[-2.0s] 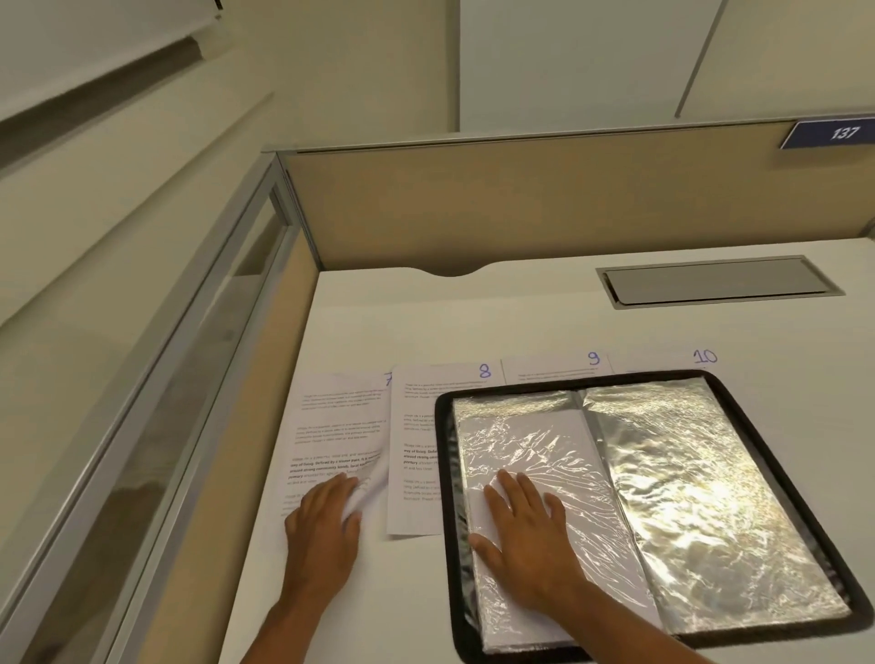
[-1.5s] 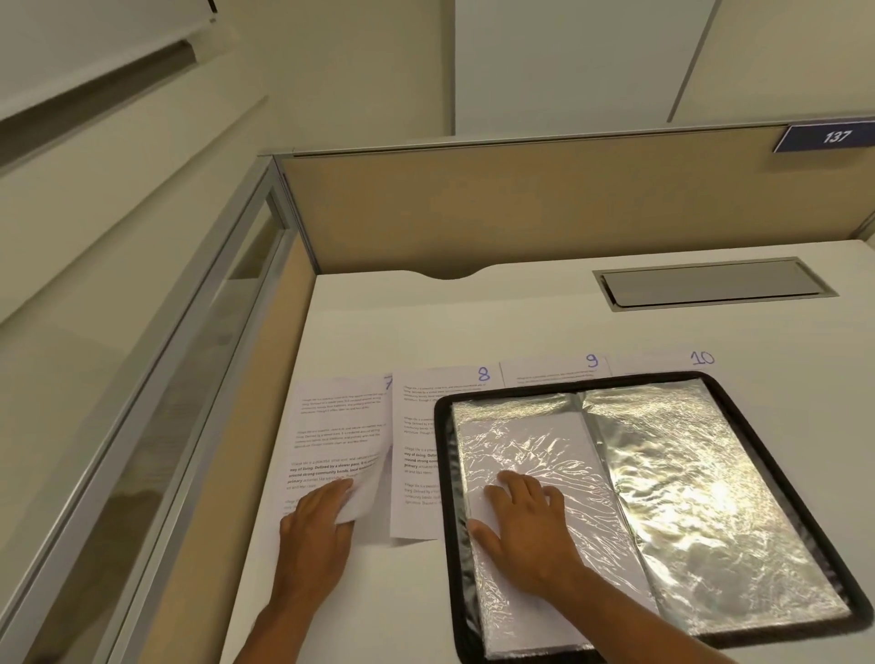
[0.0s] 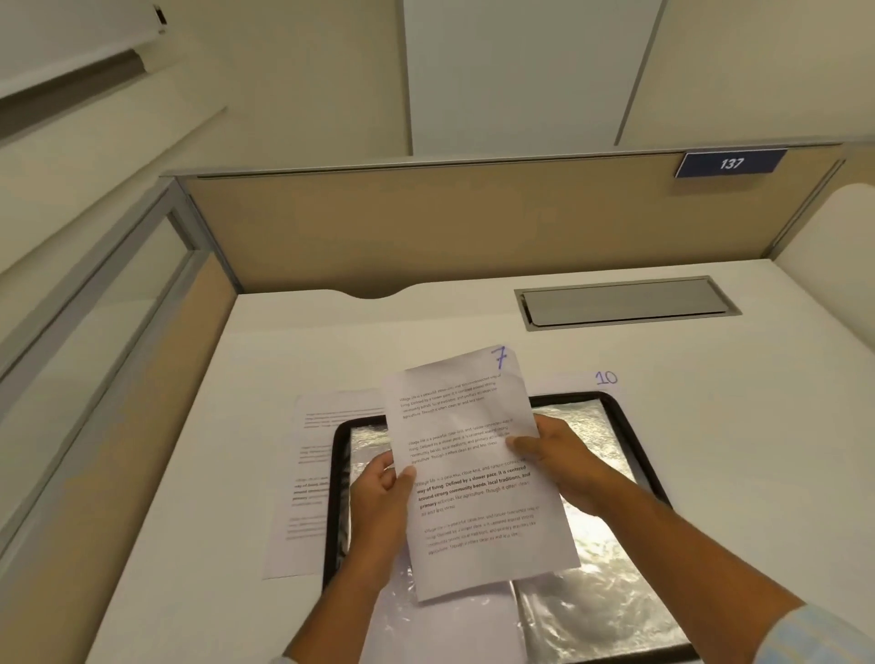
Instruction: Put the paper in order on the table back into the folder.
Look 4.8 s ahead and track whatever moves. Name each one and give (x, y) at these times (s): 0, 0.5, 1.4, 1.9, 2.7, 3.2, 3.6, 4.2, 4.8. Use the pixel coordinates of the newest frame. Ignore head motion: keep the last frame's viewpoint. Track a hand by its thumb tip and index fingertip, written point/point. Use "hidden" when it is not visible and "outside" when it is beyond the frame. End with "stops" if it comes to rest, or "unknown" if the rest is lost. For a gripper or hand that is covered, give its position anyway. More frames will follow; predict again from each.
printed sheet numbered 7: (474, 468) (557, 428) (590, 301) (591, 286) (580, 285) (574, 290) (553, 340) (555, 338) (544, 368)
clear plastic sleeve: (602, 548) (602, 548) (602, 548) (583, 503) (586, 503) (585, 506) stops
left hand: (410, 473)/(408, 455) (499, 419)/(505, 410) (552, 409)/(550, 407) (540, 408)/(540, 404) (539, 413)/(543, 413) (544, 417)/(547, 420) (540, 418)/(540, 414) (518, 416)/(526, 415) (519, 411)/(525, 410)
right hand: (511, 447)/(493, 433) (602, 420)/(590, 411) (624, 324)/(625, 313) (622, 316)/(624, 308) (612, 314)/(617, 305) (607, 318)/(610, 309) (596, 336)/(591, 326) (598, 330)/(590, 318) (582, 345)/(571, 337)

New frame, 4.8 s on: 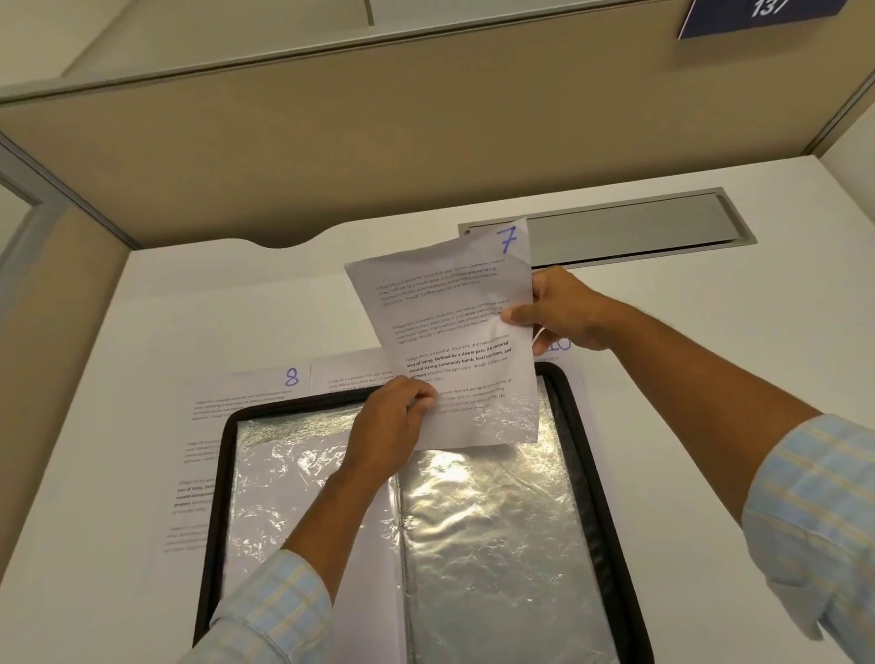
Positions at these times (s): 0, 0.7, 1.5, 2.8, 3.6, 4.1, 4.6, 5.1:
printed sheet numbered 7: (459, 345) (471, 400) (484, 488) (500, 545) (379, 578) (313, 569) (302, 573) (319, 575)
clear plastic sleeve: (498, 520) (494, 515) (495, 513) (503, 544) (367, 596) (296, 586) (285, 586) (301, 573)
left hand: (427, 399)/(435, 398) (479, 344)/(464, 319) (480, 377)/(478, 382) (464, 483)/(456, 459) (347, 550)/(369, 536) (244, 569)/(215, 606) (217, 586)/(214, 602) (284, 561)/(268, 530)
right hand: (507, 314)/(498, 301) (507, 359)/(502, 357) (556, 389)/(550, 377) (558, 520)/(569, 522) (377, 576)/(380, 560) (349, 622)/(382, 554) (338, 651)/(367, 566) (365, 612)/(388, 536)

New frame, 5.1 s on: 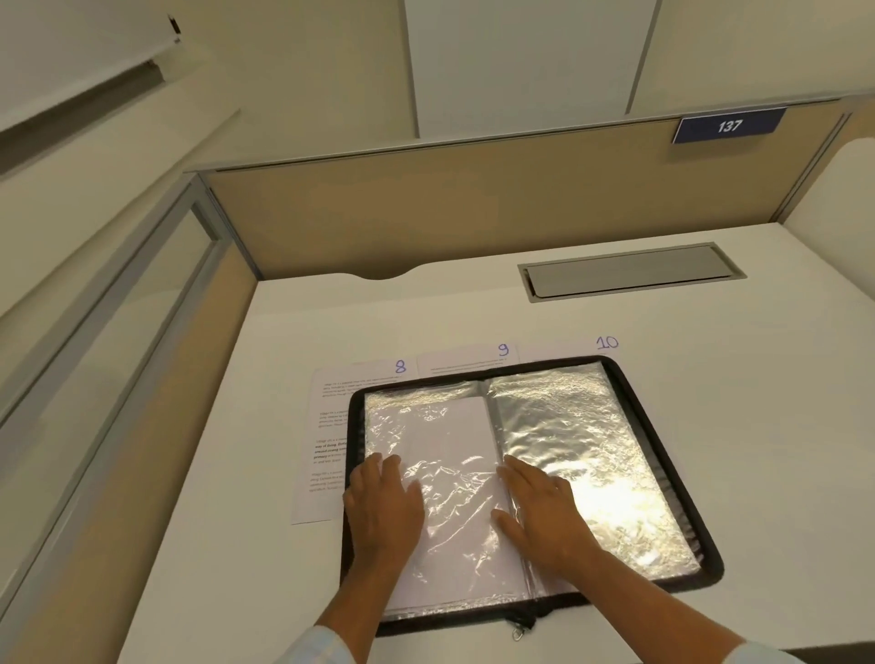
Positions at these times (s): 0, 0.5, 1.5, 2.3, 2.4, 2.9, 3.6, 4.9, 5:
printed sheet numbered 8: (328, 441) (336, 430) (322, 401) (410, 372) (445, 391) (538, 416) (591, 317) (567, 263) (563, 265)
clear plastic sleeve: (592, 472) (592, 472) (592, 472) (592, 472) (592, 472) (592, 472) (592, 472) (591, 432) (591, 434)
left hand: (416, 489)/(400, 467) (378, 440)/(355, 428) (282, 373)/(287, 379) (354, 346)/(355, 338) (399, 363)/(401, 355) (497, 385)/(496, 377) (531, 379)/(530, 377) (533, 383)/(536, 384) (534, 391)/(537, 389)
right hand: (496, 508)/(500, 467) (475, 447)/(476, 403) (417, 439)/(430, 397) (473, 341)/(466, 333) (504, 359)/(496, 352) (591, 384)/(582, 381) (641, 304)/(636, 298) (606, 269)/(608, 262) (603, 270)/(605, 262)

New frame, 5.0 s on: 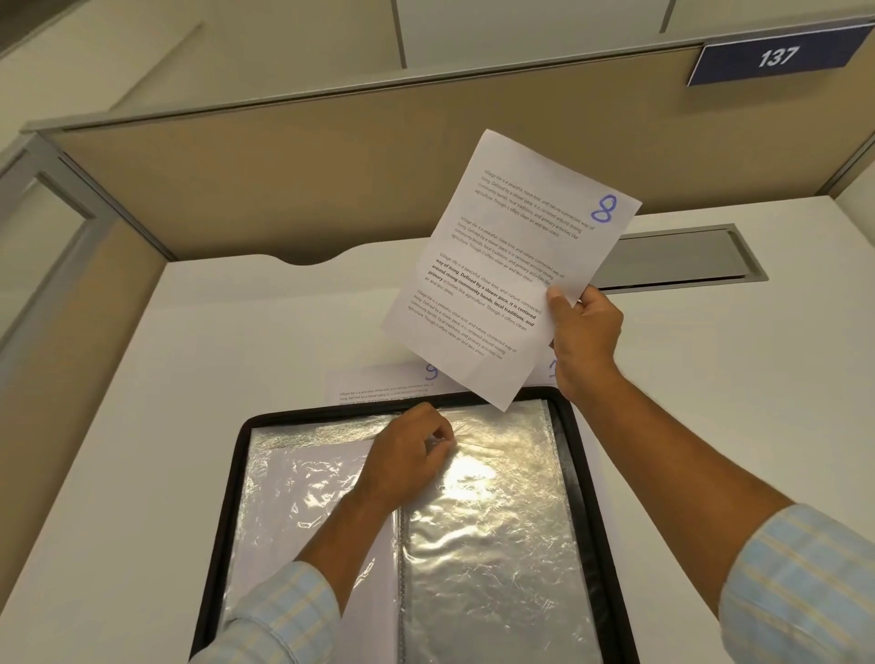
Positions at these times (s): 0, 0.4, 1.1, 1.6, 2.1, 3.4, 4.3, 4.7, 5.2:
printed sheet numbered 8: (507, 270) (488, 276) (468, 309) (471, 292) (479, 328) (468, 420) (482, 505) (491, 533) (495, 550)
left hand: (449, 444)/(448, 446) (444, 449)/(449, 451) (452, 433)/(454, 435) (454, 441)/(459, 442) (450, 435)/(445, 424) (463, 404)/(460, 393) (480, 397)/(478, 401) (486, 420)/(481, 420) (473, 413)/(487, 411)
right hand: (551, 288)/(554, 278) (534, 294)/(535, 286) (520, 312)/(518, 305) (517, 302)/(516, 297) (528, 317)/(525, 312) (501, 386)/(496, 381) (556, 419)/(554, 406) (558, 417)/(554, 407) (547, 423)/(547, 432)

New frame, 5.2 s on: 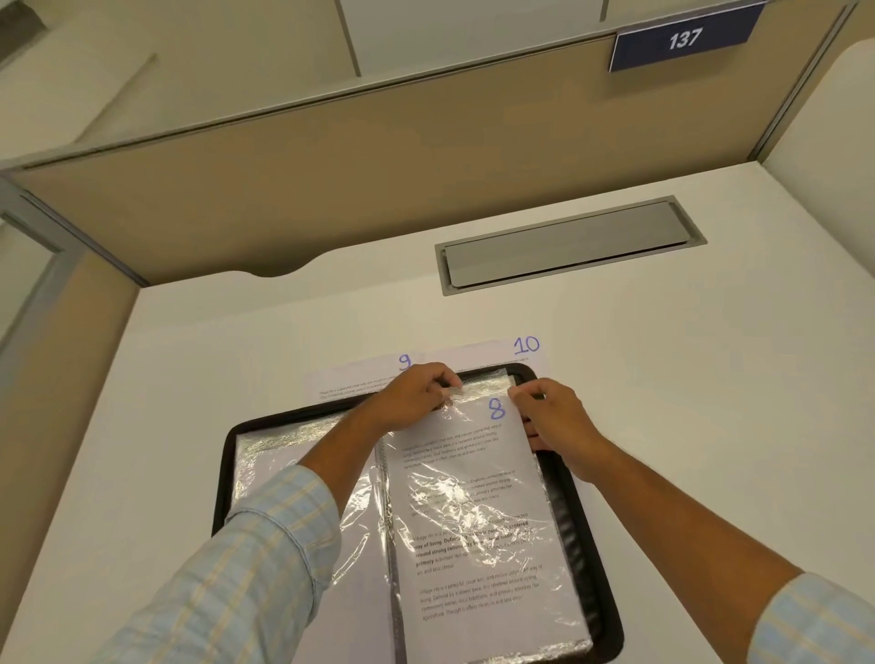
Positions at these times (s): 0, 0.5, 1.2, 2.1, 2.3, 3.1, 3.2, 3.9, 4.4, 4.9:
printed sheet numbered 8: (479, 520) (483, 526) (385, 547) (290, 576) (292, 573) (302, 533) stops
printed sheet numbered 9: (353, 378) (353, 378) (353, 378) (353, 378) (353, 378) (353, 378) (353, 378) (354, 375) (329, 362) (327, 364)
clear plastic sleeve: (480, 513) (484, 520) (382, 544) (288, 571) (291, 568) (300, 524) stops
left hand: (444, 393)/(456, 390) (449, 466)/(446, 449) (373, 507)/(376, 488) (217, 592)/(215, 587) (212, 581)/(202, 569) (298, 402)/(285, 383) (306, 395)/(289, 378) (333, 385)/(313, 362) (309, 339)/(303, 341) (280, 289)/(274, 282)
right hand: (511, 393)/(513, 402) (527, 490)/(535, 501) (398, 545)/(396, 521) (290, 611)/(332, 523) (305, 599)/(331, 527) (361, 462)/(389, 411) (360, 462)/(386, 411) (363, 461)/(388, 410) (366, 460)/(388, 411) (375, 379)/(394, 347)

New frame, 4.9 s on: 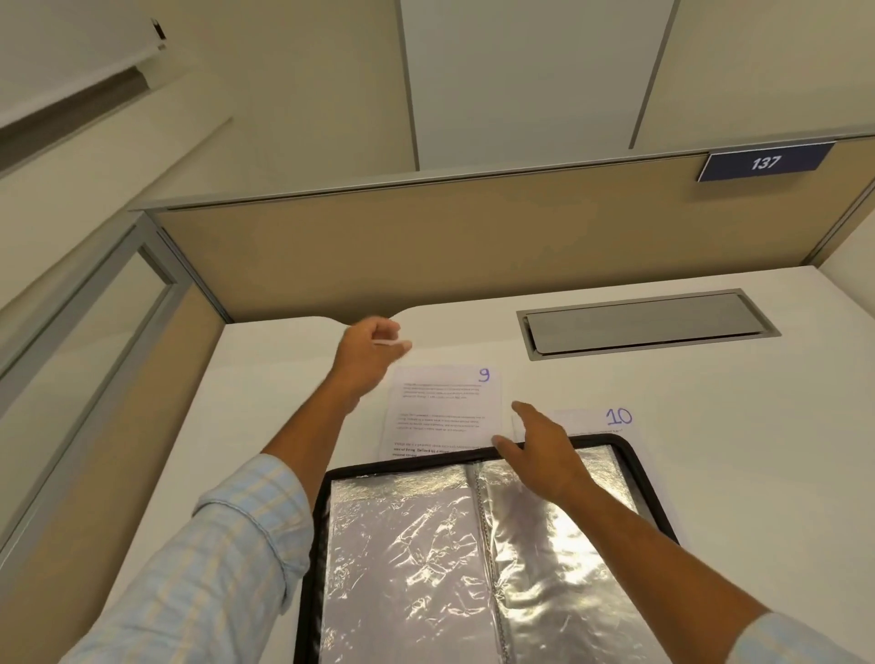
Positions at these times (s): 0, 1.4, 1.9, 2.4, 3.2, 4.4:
printed sheet numbered 9: (444, 418) (443, 336) (519, 407) (603, 401) (612, 331) (553, 377)
clear plastic sleeve: (574, 564) (574, 564) (574, 564) (574, 564) (577, 583) (581, 583)
left hand: (408, 341)/(399, 333) (398, 309)/(399, 309) (448, 372)/(445, 370) (503, 463)/(506, 451) (549, 486)/(539, 478) (531, 480)/(536, 479)
right hand: (497, 438)/(509, 407) (485, 393)/(514, 360) (567, 399)/(558, 392) (651, 392)/(645, 388) (643, 350)/(645, 344) (589, 372)/(582, 364)

